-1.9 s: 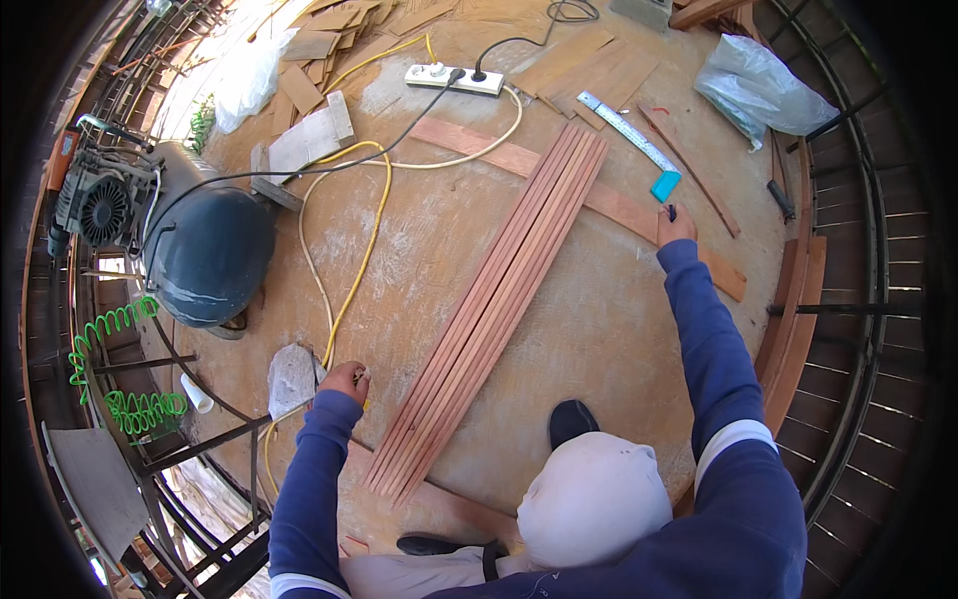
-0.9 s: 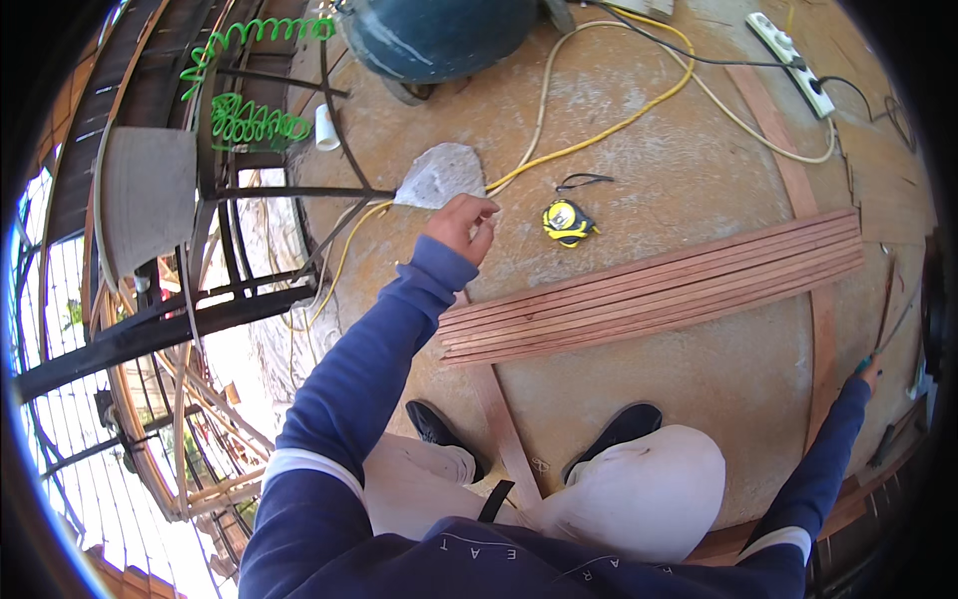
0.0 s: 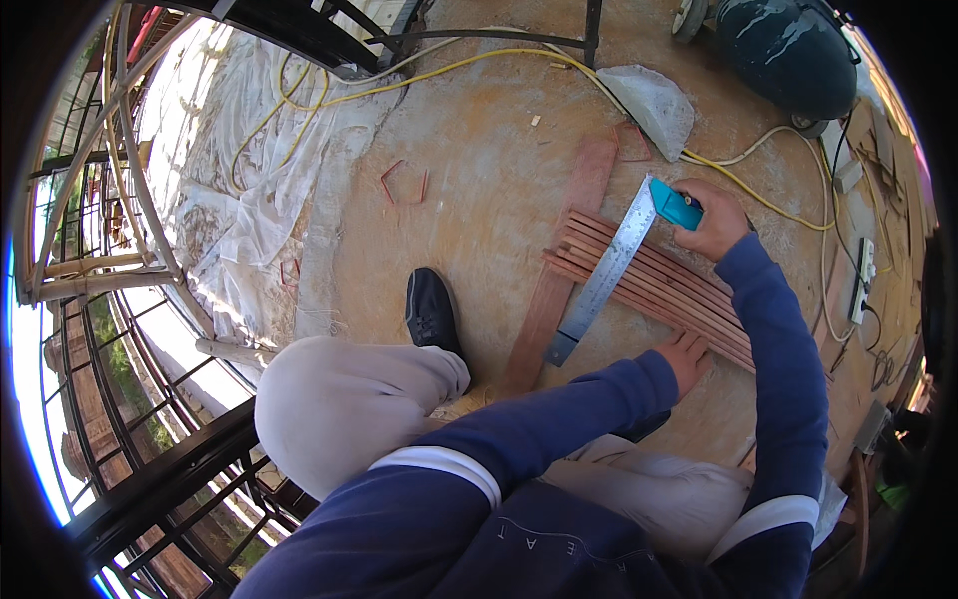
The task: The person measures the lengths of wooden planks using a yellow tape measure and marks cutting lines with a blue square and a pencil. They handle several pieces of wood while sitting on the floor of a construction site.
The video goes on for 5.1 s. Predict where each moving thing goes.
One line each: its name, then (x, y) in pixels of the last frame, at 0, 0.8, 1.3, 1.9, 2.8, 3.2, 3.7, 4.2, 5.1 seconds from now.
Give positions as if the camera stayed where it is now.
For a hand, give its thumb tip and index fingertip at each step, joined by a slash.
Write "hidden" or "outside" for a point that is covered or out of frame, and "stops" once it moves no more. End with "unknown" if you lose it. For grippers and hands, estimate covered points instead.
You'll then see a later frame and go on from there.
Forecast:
steel try square with teal handle: (618, 255) (587, 247) stops
blue pencil: (687, 199) (639, 199) stops
left hand: (689, 379)/(702, 356) (676, 303)/(690, 276) (677, 300)/(690, 276) (680, 294)/(692, 279) (677, 294)/(691, 280) (676, 292)/(693, 277) (670, 295)/(689, 270) (668, 294)/(689, 269) (662, 300)/(684, 268)
right hand: (682, 228)/(678, 191) (635, 226)/(628, 195) (626, 214)/(626, 201) (625, 207)/(625, 201) (625, 205)/(625, 201) (623, 205)/(624, 200) (623, 206)/(626, 200) (624, 206)/(627, 201) (613, 212)/(629, 202)

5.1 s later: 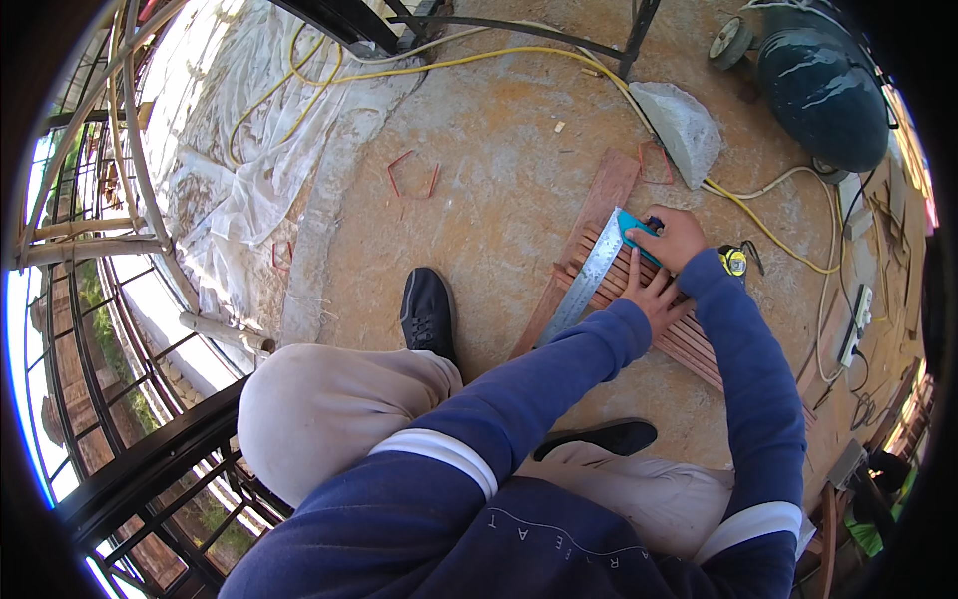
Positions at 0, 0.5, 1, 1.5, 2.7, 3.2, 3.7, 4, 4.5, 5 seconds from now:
steel try square with teal handle: (596, 267) (594, 268) (593, 268) (592, 269) (593, 266) (595, 266) (584, 282) (584, 279) stops
blue pencil: (654, 223) (639, 222) (635, 214) (636, 218) (645, 211) (649, 199) (612, 235) (606, 234) (617, 216) (612, 219)
left hand: (666, 328)/(692, 299) (664, 327)/(685, 300) (664, 323)/(682, 301) (661, 323)/(680, 301) (653, 314)/(672, 291) stops
right hand: (631, 234)/(647, 226) (617, 242)/(643, 225) (615, 242)/(641, 220) (615, 242)/(639, 217) (627, 225)/(651, 207) (637, 205)/(646, 207) (610, 236)/(613, 233) (603, 237)/(607, 235) (610, 219)/(617, 214) (606, 224)/(611, 220)

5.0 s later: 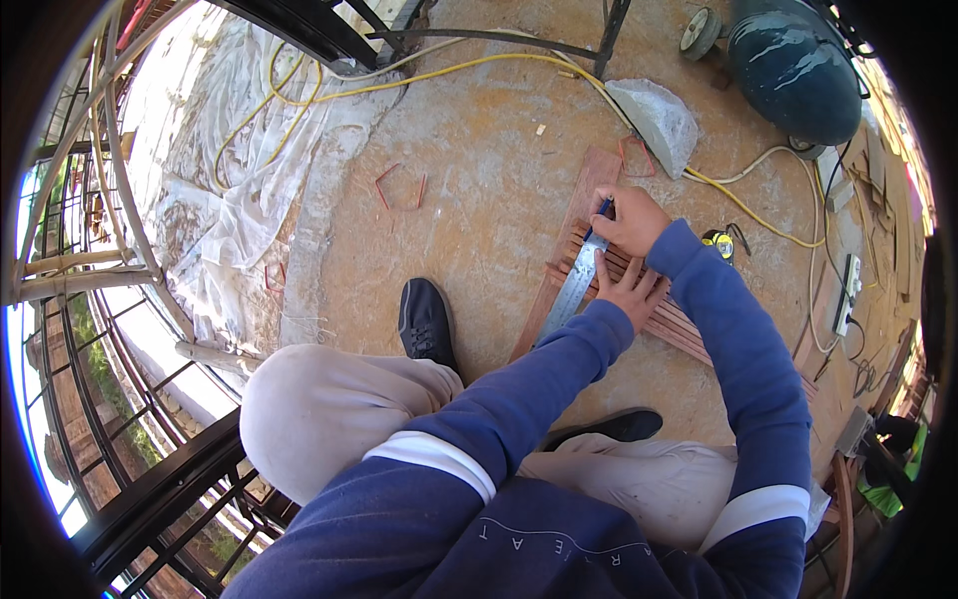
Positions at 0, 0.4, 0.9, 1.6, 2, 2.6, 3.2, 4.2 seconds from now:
blue pencil: (600, 214) (593, 226) (572, 255) (595, 233) (592, 234) (657, 178) (635, 198) (619, 197)
right hand: (595, 219)/(600, 215) (592, 228)/(596, 223) (570, 264)/(574, 257) (585, 247)/(590, 239) (585, 247)/(587, 240) (649, 184)/(643, 175) (627, 214)/(622, 198) (613, 220)/(612, 204)

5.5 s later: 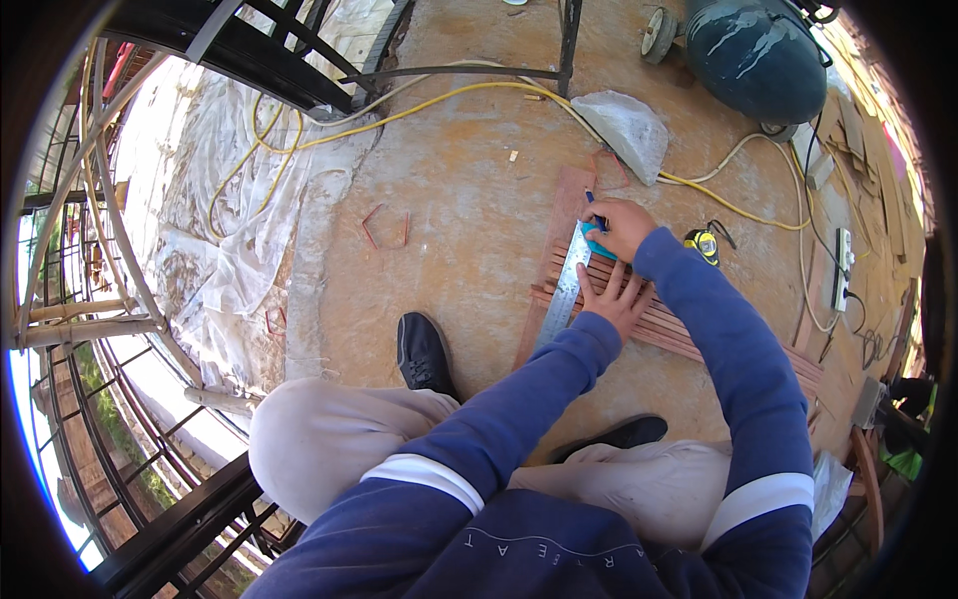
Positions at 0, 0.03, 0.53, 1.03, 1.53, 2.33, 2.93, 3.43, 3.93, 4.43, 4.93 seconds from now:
steel try square with teal handle: (570, 273) (569, 272) (566, 287) (564, 292) (566, 289) (582, 259) (775, 322) (741, 416) (748, 419) (774, 433) hidden
blue pencil: (596, 211) (596, 211) (574, 242) (558, 272) (567, 248) (637, 199) (695, 319) (718, 394) (730, 397) (773, 410) (805, 562)
single reddish wooden plank: hidden hidden hidden hidden hidden hidden (661, 344) (672, 354) (669, 358) (680, 368) hidden
left hand: (634, 314)/(649, 286) (634, 313)/(649, 286) (633, 316)/(649, 287) (636, 314)/(636, 295) (631, 319)/(639, 295) (640, 328)/(664, 295) (652, 371)/(643, 367) (630, 335)/(621, 337) (615, 327)/(603, 333) (630, 359)/(621, 349) unknown
right hand: (589, 235)/(587, 218) (590, 235)/(587, 218) (574, 244)/(573, 243) (551, 282)/(554, 280) (562, 257)/(565, 254) (632, 208)/(627, 199) (799, 333)/(785, 335) (729, 408)/(725, 394) (740, 414)/(735, 400) (779, 436)/(776, 423) outside

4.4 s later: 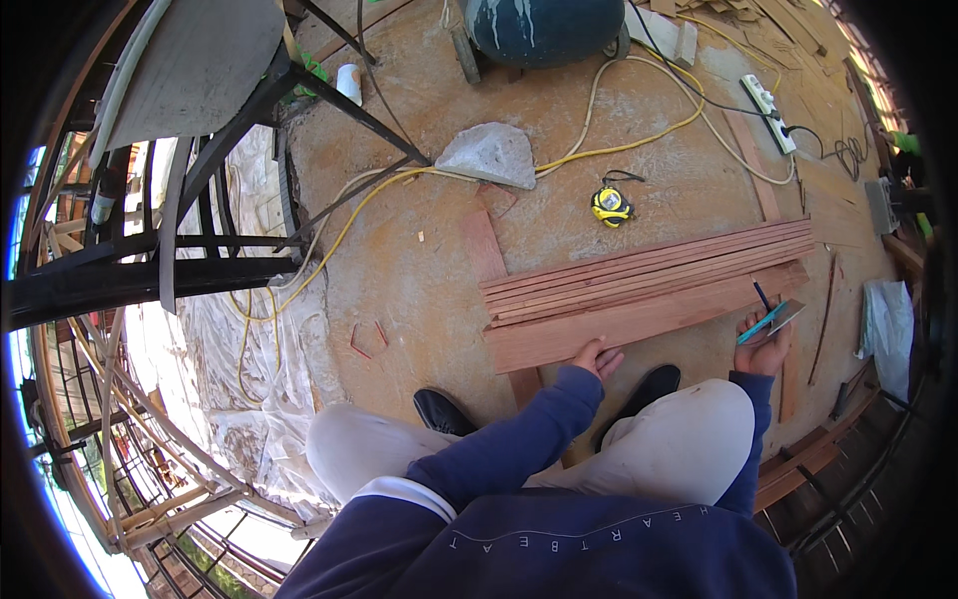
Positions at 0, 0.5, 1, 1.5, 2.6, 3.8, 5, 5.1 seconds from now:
steel try square with teal handle: (777, 317) (914, 373) hidden hidden hidden hidden hidden hidden
blue pencil: (763, 298) (837, 445) hidden hidden hidden hidden hidden hidden
single reddish wooden plank: (651, 317) (743, 183) hidden hidden hidden hidden hidden hidden
left hand: (600, 337)/(596, 331) (820, 321)/(778, 66) unknown
right hand: (783, 317)/(773, 308) (863, 516)/(867, 499) unknown

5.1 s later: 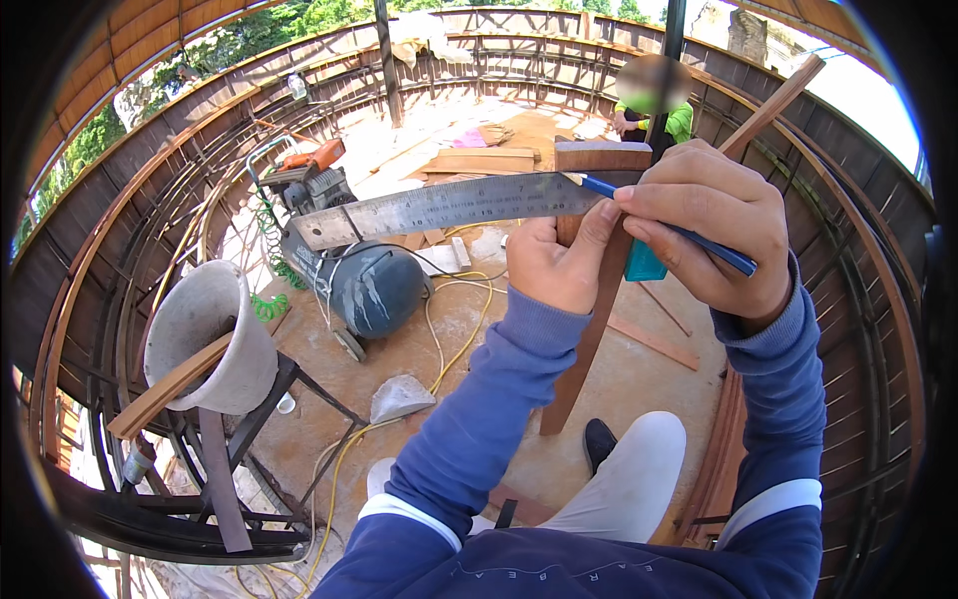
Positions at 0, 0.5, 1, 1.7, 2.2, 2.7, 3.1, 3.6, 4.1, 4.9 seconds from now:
steel try square with teal handle: (504, 196) (548, 171) (650, 170) (671, 380) (660, 414) (656, 389) stops
blue pencil: (662, 222) (706, 192) (707, 243) (701, 405) (693, 446) (603, 384) (554, 376) (576, 364) (585, 340) (574, 335)
single reddish wooden plank: (599, 285) (586, 272) (580, 271) (591, 400) (594, 390) stops
bundle of reddish wooden planks: (568, 400) (568, 400) (568, 400) (568, 400) (584, 307) (572, 325) (472, 303) (407, 502) (514, 410) (521, 383)
left hand: (609, 203)/(614, 204) (595, 183)/(593, 182) (574, 341)/(573, 328) (580, 409)/(571, 410) (562, 376)/(544, 338) (554, 371)/(535, 336) (576, 302)/(535, 262) (481, 393)/(406, 386) (444, 468)/(442, 478) (505, 425)/(486, 407)
right hand: (643, 225)/(634, 198) (679, 196)/(679, 173) (695, 222)/(687, 209) (692, 407)/(688, 411) (680, 441)/(690, 443) (591, 397)/(598, 382) (561, 407)/(543, 376) (599, 377)/(563, 374) (591, 347)/(580, 347) (567, 352)/(574, 340)

